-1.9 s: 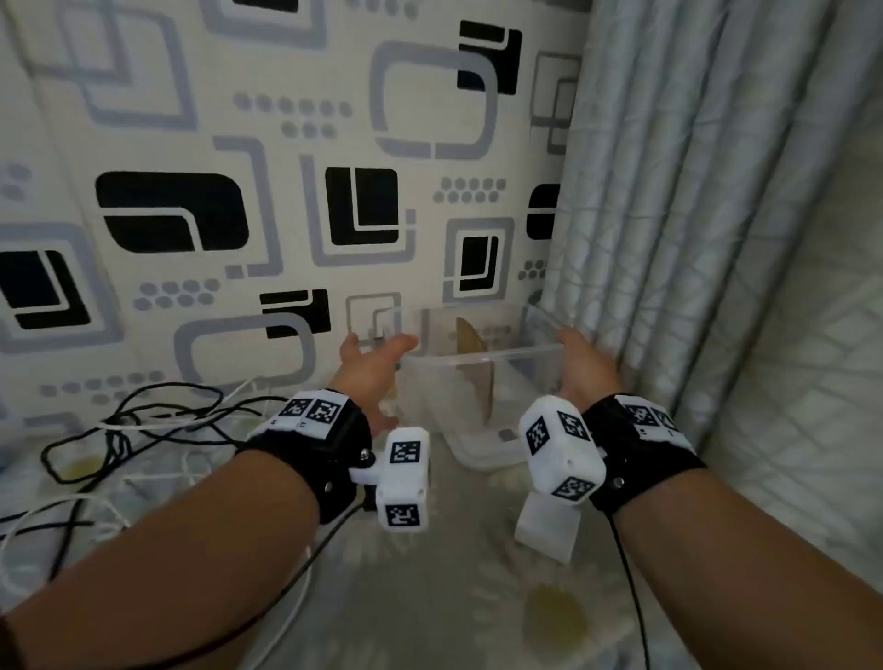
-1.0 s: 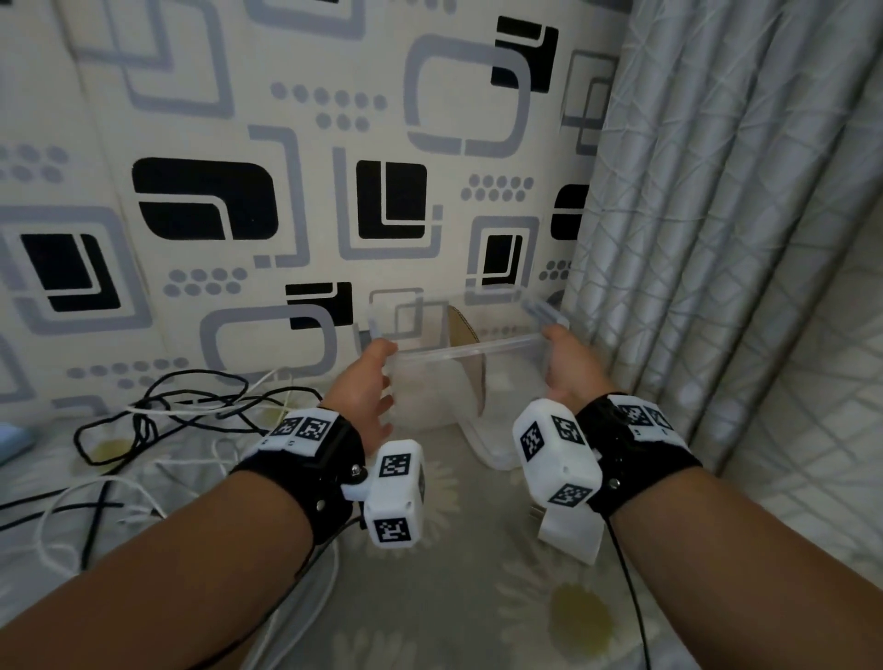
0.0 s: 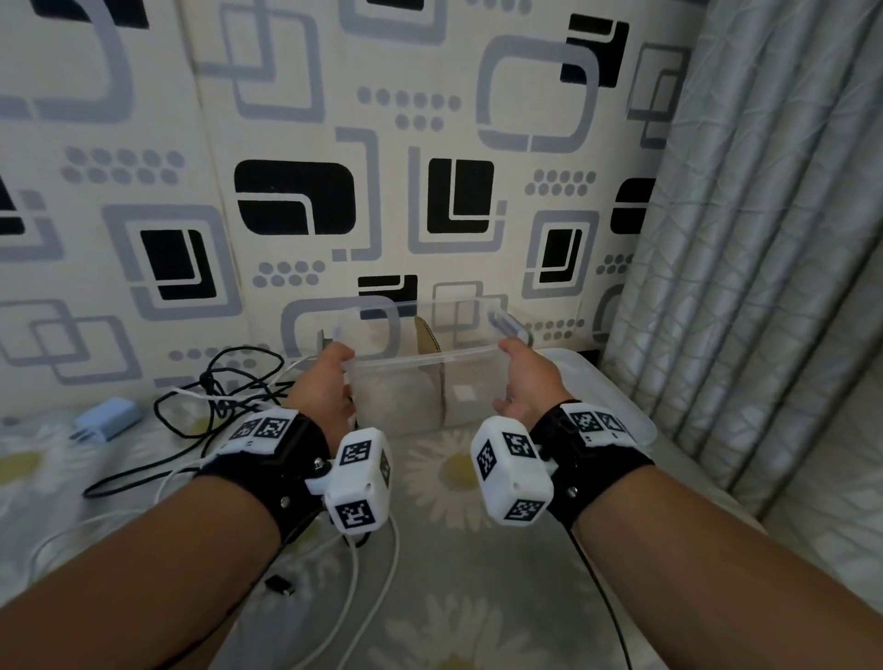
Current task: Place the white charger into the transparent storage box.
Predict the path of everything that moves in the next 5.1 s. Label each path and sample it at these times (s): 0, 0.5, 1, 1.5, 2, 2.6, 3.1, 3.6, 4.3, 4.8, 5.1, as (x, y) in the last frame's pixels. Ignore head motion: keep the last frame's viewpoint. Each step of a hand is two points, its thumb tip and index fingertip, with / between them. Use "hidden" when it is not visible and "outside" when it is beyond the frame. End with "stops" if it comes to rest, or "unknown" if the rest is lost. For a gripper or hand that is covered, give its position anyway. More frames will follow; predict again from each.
white charger: (645, 514) (645, 514) (645, 514) (645, 514) (645, 517) (623, 497) (551, 450) (490, 359) (477, 305) (483, 320) (476, 324)
left hand: (360, 347)/(367, 362) (361, 333)/(349, 350) (401, 306)/(402, 305) (583, 444)/(591, 461) (619, 477)/(610, 489) (613, 477)/(601, 489) (549, 452)/(544, 444) (492, 356)/(489, 353) (406, 261)/(399, 275) (386, 332)/(364, 317) (385, 341)/(365, 320)
right hand: (496, 344)/(498, 360) (505, 340)/(503, 355) (584, 344)/(578, 353) (703, 457)/(692, 458) (659, 508)/(666, 515) (628, 534)/(622, 483) (556, 495)/(552, 430) (482, 391)/(477, 338) (468, 322)/(469, 282) (474, 337)/(477, 301) (473, 340)/(477, 306)

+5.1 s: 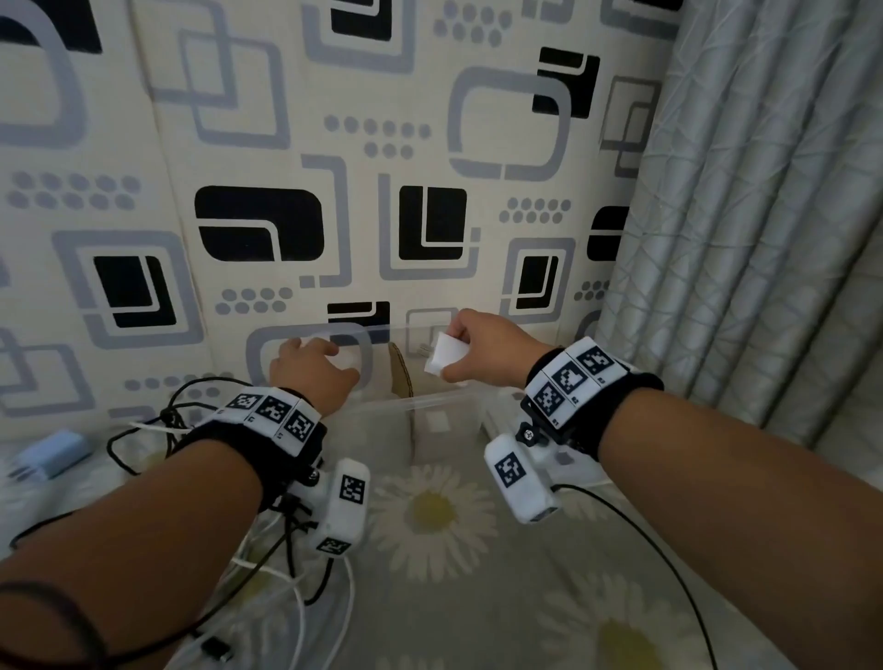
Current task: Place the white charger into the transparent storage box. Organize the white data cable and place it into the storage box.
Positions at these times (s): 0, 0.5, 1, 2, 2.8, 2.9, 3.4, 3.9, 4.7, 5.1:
white charger: (446, 355) (440, 403) (443, 414) (450, 436) stops
long white data cable: (276, 580) (276, 580) (276, 580) (276, 580) (276, 580) (276, 580) (276, 580) (276, 580) (195, 523) (163, 494)
left hand: (352, 372)/(333, 348) (352, 385)/(320, 351) (355, 389)/(310, 346) (355, 373)/(314, 343) (225, 347)/(232, 343) (205, 348)/(211, 350) (121, 436)/(135, 435) (142, 509)/(150, 487) (79, 417)/(82, 433) (29, 344)/(39, 354)
right hand: (441, 373)/(447, 336) (450, 411)/(449, 391) (455, 417)/(457, 408) (446, 371)/(449, 380) (366, 350)/(360, 362) (351, 360)/(345, 369) (292, 438)/(287, 451) (273, 467)/(289, 437) (278, 467)/(290, 464) (224, 492)/(254, 482)

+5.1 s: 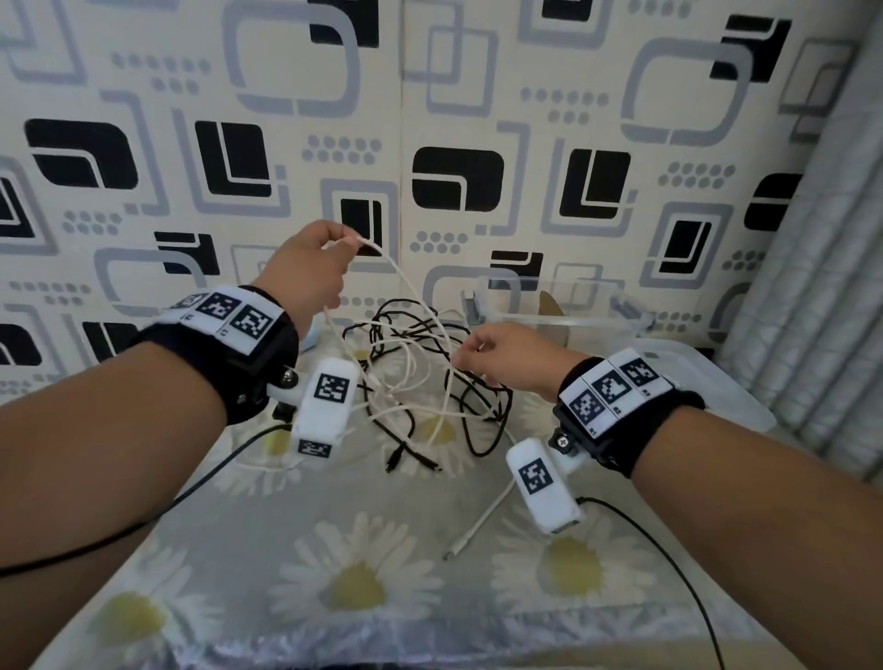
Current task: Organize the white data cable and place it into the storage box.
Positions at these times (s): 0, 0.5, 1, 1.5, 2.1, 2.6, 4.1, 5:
long white data cable: (414, 345) (394, 336) (385, 351) (396, 365) (391, 345) (389, 349) (436, 296) (435, 307)
left hand: (355, 234)/(362, 240) (349, 197)/(355, 201) (383, 210)/(381, 219) (356, 250)/(315, 227) (336, 338)/(310, 269) (318, 291)/(319, 315) (341, 302)/(327, 223) (344, 306)/(351, 287)
right hand: (447, 355)/(459, 358) (415, 343)/(453, 321) (377, 389)/(416, 399) (413, 367)/(412, 381) (425, 303)/(406, 316) (425, 325)/(427, 335) (473, 291)/(484, 280) (462, 325)/(460, 277)

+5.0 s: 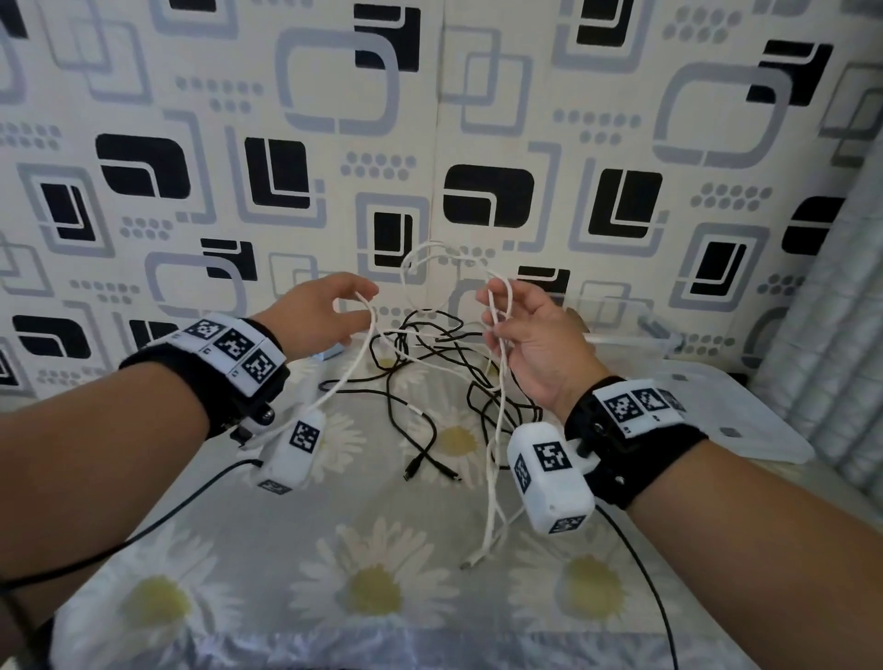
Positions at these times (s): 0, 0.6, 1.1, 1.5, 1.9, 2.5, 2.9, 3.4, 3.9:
long white data cable: (462, 318) (447, 331) (453, 335) (446, 315) (448, 327) (435, 320) (436, 327) (464, 342) (458, 384)
left hand: (374, 313)/(381, 296) (382, 274)/(368, 306) (371, 344)/(366, 301) (456, 325)/(451, 332) (419, 313)/(417, 321) (290, 280)/(298, 289) (236, 288)/(244, 292) (208, 290)/(219, 298) (231, 256)/(243, 265)
right hand: (488, 337)/(487, 290) (473, 354)/(471, 296) (476, 339)/(477, 295) (448, 334)/(448, 297) (477, 327)/(467, 299) (556, 332)/(549, 297) (597, 350)/(595, 321) (682, 381)/(676, 357) (682, 395)/(674, 378)

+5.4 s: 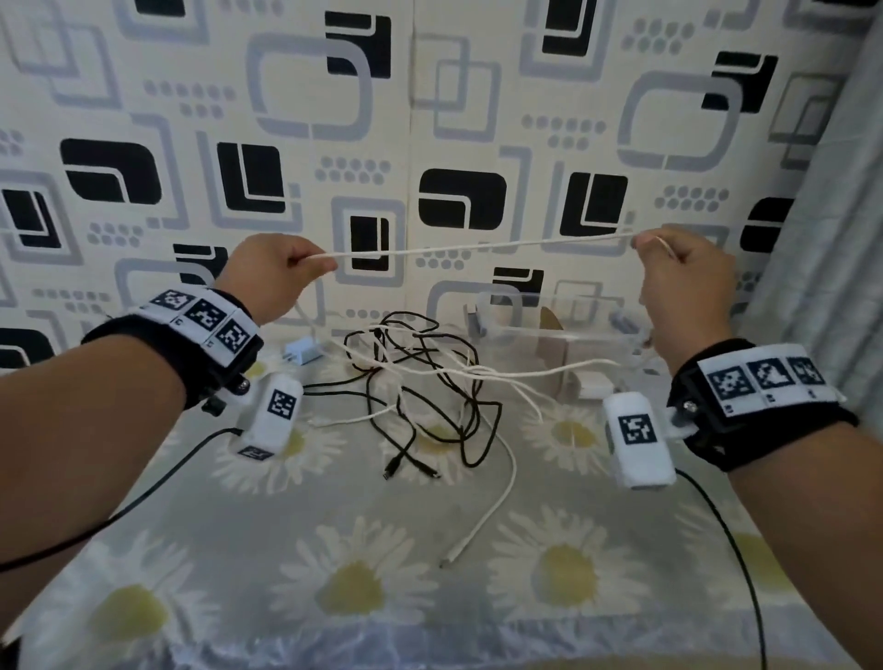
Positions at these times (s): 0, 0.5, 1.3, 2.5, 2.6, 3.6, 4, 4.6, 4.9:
long white data cable: (483, 249) (485, 334) (439, 231) (396, 280) (394, 280) (374, 366) (367, 365) (405, 349) (411, 347)
left hand: (336, 253)/(327, 266) (266, 262)/(260, 296) (366, 262)/(373, 276) (318, 306)/(337, 312) (339, 308)/(357, 312) (339, 291)/(345, 278) (330, 293)/(335, 277) (409, 345)/(428, 348) (414, 350)/(436, 356)
right hand: (644, 234)/(629, 235) (682, 320)/(683, 321) (455, 289)/(464, 279) (443, 357)/(432, 344) (433, 361)/(422, 350) (410, 386)/(387, 393) (409, 391)/(394, 395) (428, 335)/(419, 331) (438, 330)/(431, 329)

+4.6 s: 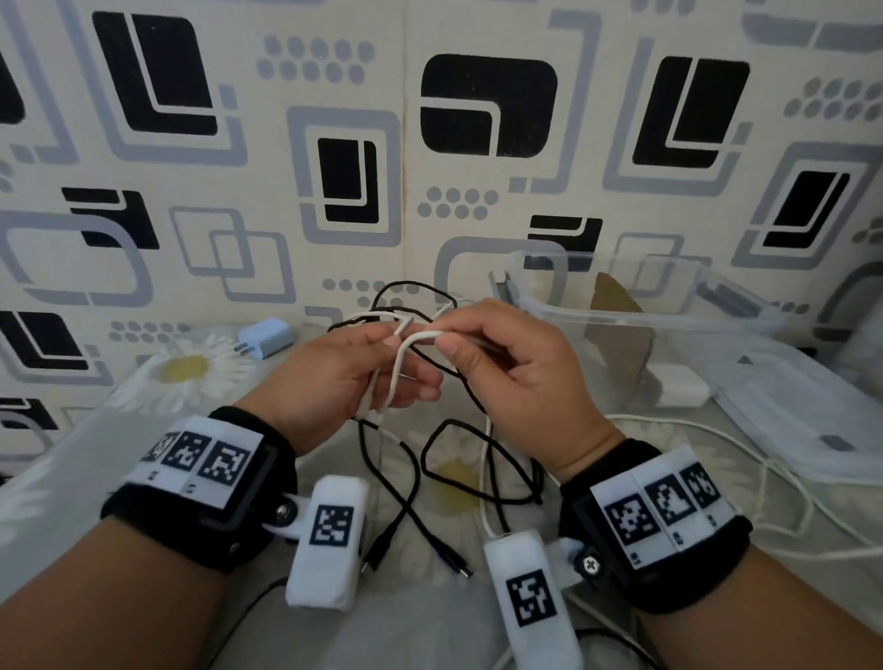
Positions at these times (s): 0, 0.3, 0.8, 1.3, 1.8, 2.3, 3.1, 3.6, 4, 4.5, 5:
long white data cable: (403, 352) (414, 349) (436, 337) (403, 312) (372, 317) (370, 335) (379, 365) (382, 369) (420, 370) (427, 365) (419, 318)
left hand: (410, 342)/(440, 345) (419, 353)/(455, 361) (418, 344)/(451, 380) (348, 279)/(351, 307) (304, 270)/(313, 287) (313, 278)/(329, 272) (377, 309)/(415, 296) (383, 320)/(418, 310) (420, 355)/(443, 373) (433, 366)/(452, 400) (370, 302)/(400, 341)
right hand: (443, 332)/(426, 325) (458, 321)/(446, 320) (482, 305)/(465, 306) (460, 326)/(453, 325) (449, 371)/(430, 368) (440, 408)/(393, 387) (411, 404)/(408, 394) (411, 398)/(408, 387) (418, 388)/(421, 364) (440, 356)/(455, 344) (432, 347)/(457, 322)

